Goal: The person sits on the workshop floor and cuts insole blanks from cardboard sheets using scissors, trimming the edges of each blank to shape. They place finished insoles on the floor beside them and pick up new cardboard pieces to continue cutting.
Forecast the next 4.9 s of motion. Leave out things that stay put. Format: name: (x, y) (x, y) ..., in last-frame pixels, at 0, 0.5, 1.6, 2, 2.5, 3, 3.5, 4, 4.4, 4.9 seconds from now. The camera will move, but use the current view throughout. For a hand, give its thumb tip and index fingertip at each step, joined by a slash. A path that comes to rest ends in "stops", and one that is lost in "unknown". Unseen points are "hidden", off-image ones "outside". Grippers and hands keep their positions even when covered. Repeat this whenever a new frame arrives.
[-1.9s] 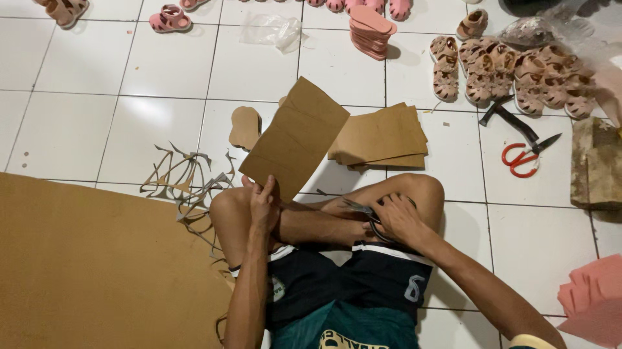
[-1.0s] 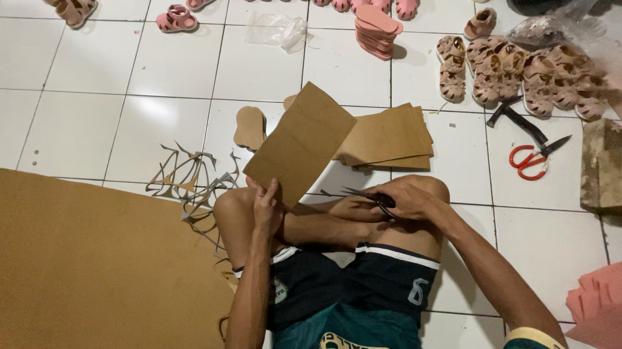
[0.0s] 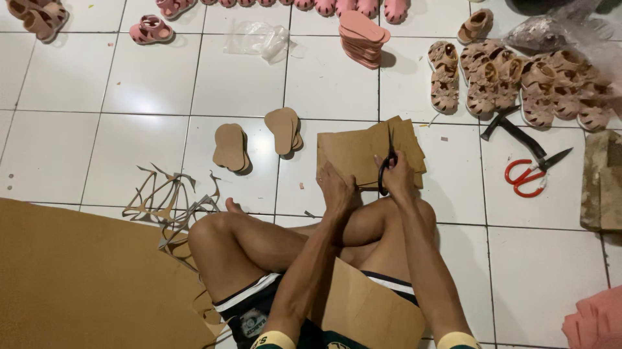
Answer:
black scissors: (390, 160) (439, 178) (454, 202) (410, 177) (378, 204) (388, 215) (369, 227) (365, 296) (398, 276) (451, 198)
rectangular cardboard sheet: (371, 308) (371, 308) (371, 308) (371, 308) (371, 308) (371, 308) (371, 308) (351, 333) (355, 316) (400, 168)
stack of cardboard sheets: (369, 154) (433, 154) (462, 158) (397, 136) stops
cardboard sheet with traced outlines: hidden (359, 157) (368, 162) (286, 170) (325, 190) (325, 195) (326, 207) (321, 206) (323, 198) (318, 216)
left hand: (358, 164)/(327, 147) (407, 187)/(406, 166) (345, 166)/(328, 160) (259, 201)/(249, 185) (294, 209)/(293, 191) (288, 198)/(290, 190) (275, 200)/(283, 192) (284, 205)/(290, 194) (289, 202)/(295, 198) (293, 211)/(290, 200)
right hand: (371, 152)/(387, 152) (452, 164)/(455, 159) (473, 173)/(454, 154) (433, 150)/(410, 153) (366, 193)/(368, 185) (370, 204)/(373, 202) (350, 225)/(356, 218) (353, 310)/(359, 283) (377, 284)/(384, 274) (448, 177)/(449, 182)

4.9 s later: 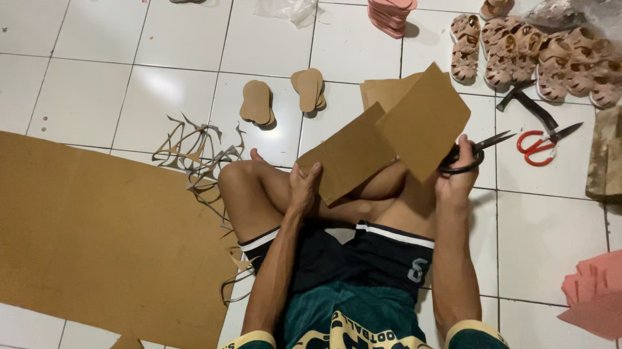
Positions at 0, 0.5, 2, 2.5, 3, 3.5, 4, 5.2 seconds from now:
black scissors: (470, 151) (401, 169) (398, 175) (375, 185) (389, 182) (387, 180) stops
rectangular cardboard sheet: (424, 122) (413, 97) stops
cardboard sheet with traced outlines: (348, 154) (357, 150) (359, 148) (354, 141) (366, 142) stops
left hand: (320, 157)/(316, 148) (315, 168)/(313, 167) (332, 175)/(332, 171) (326, 179)/(322, 162) (344, 193)/(340, 175) (341, 183)/(337, 162) (340, 184)/(337, 165) (340, 186)/(337, 168)
right hand: (469, 130)/(470, 136) (381, 159)/(396, 158) (379, 165)/(395, 163) (359, 175)/(365, 175) (370, 175)/(379, 173) stops

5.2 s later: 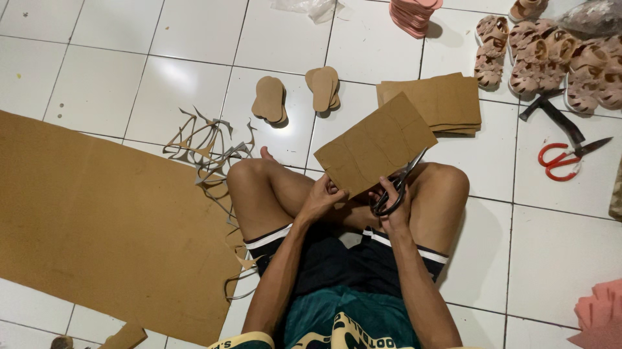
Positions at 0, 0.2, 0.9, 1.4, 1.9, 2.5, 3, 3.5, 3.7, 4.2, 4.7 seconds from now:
cardboard sheet with traced outlines: (376, 144) (376, 144) (376, 145) (376, 145) (378, 145) (390, 147) stops
cardboard insole: (269, 99) (269, 99) (269, 99) (269, 99) (269, 99) (269, 93) (298, 100) (310, 144) (311, 144) (303, 135) (271, 93)
left hand: (351, 189)/(349, 170) (350, 188)/(349, 169) (351, 188)/(349, 169) (352, 189)/(349, 170) (354, 185)/(353, 168) (283, 113)/(259, 105) (294, 106)/(289, 108) (312, 156)/(309, 149) (311, 152)/(310, 145) (296, 136)/(302, 133) (273, 95)/(251, 89)
right hand: (383, 176)/(389, 174) (383, 177)/(389, 174) (383, 176)/(389, 174) (384, 176)/(389, 174) (386, 176)/(392, 173) (396, 173)/(400, 177) (394, 173)/(395, 175) stops

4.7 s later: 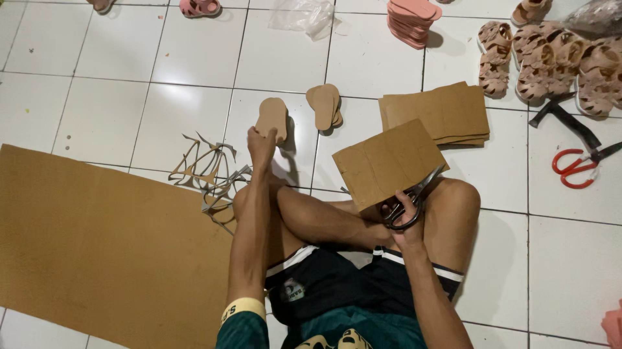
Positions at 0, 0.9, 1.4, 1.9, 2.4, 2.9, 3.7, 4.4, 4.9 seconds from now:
black scissors: (413, 201) (396, 205) (366, 227) (364, 221) (363, 222) (367, 222) (367, 227) (374, 228) (375, 227)
cardboard sheet with traced outlines: (390, 166) (372, 146) (353, 136) (363, 143) (363, 148) (373, 157) (375, 166) (383, 170) (390, 181)
left hand: (274, 119)/(252, 114) (340, 178)/(333, 161) (316, 168)/(307, 148) (325, 175)/(319, 159) (327, 180)/(323, 165) (336, 189)/(332, 173) (333, 183)/(329, 168) (340, 193)/(337, 177) (343, 197)/(344, 185)
right hand: (398, 188)/(402, 190) (383, 199)/(384, 191) (357, 234)/(352, 220) (354, 228)/(350, 211) (352, 226)/(355, 219) (355, 227)/(358, 230) (359, 232)/(357, 221) (369, 231)/(369, 226) (359, 228)/(361, 217)

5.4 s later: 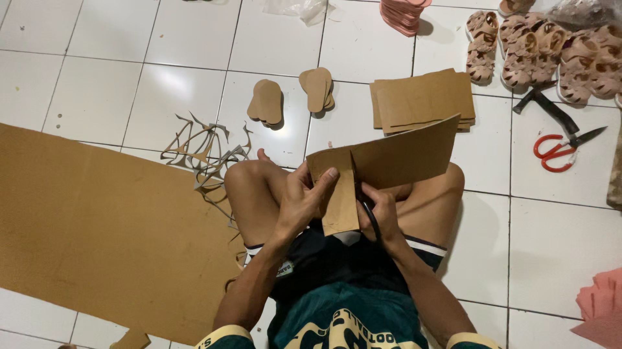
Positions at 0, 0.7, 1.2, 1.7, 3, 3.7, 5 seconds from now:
black scissors: (362, 196) (362, 195) (363, 196) (366, 184) (357, 176) (360, 176) (354, 182)
cardboard sheet with traced outlines: (379, 163) (383, 174) (380, 181) (351, 165) (318, 170) (311, 169) (303, 164)
left hand: (333, 171)/(336, 165) (340, 177)/(341, 171) (340, 176)/(341, 171) (330, 175)/(319, 150) (334, 170)/(314, 141) (333, 163)/(322, 139) (324, 167)/(326, 164)
right hand: (352, 197)/(353, 195) (355, 201)/(361, 202) (357, 203)/(358, 204) (353, 185)/(357, 195) (345, 180)/(350, 187) (345, 177)/(347, 174) (342, 186)/(340, 183)

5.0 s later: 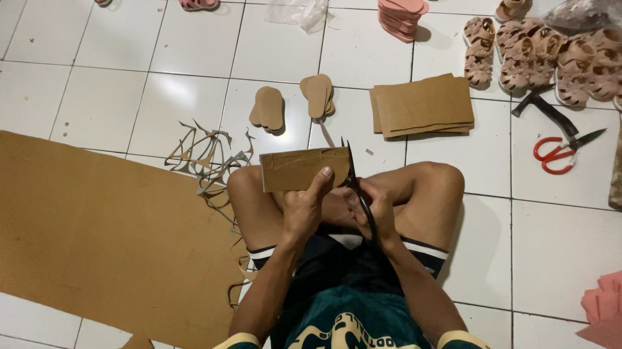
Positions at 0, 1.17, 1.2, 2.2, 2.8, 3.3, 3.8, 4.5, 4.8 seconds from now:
cardboard sheet with traced outlines: (304, 169) (305, 160) (305, 160) (305, 161) (311, 156) (302, 159) (303, 160) (304, 156) (305, 155)
right hand: (342, 190)/(341, 187) (341, 202)/(342, 195) (341, 203)/(342, 195) (342, 203)/(344, 200) (344, 204)/(346, 194) (345, 201)/(346, 195) (349, 203)/(347, 203) (347, 207)/(349, 203) (345, 208)/(349, 206)

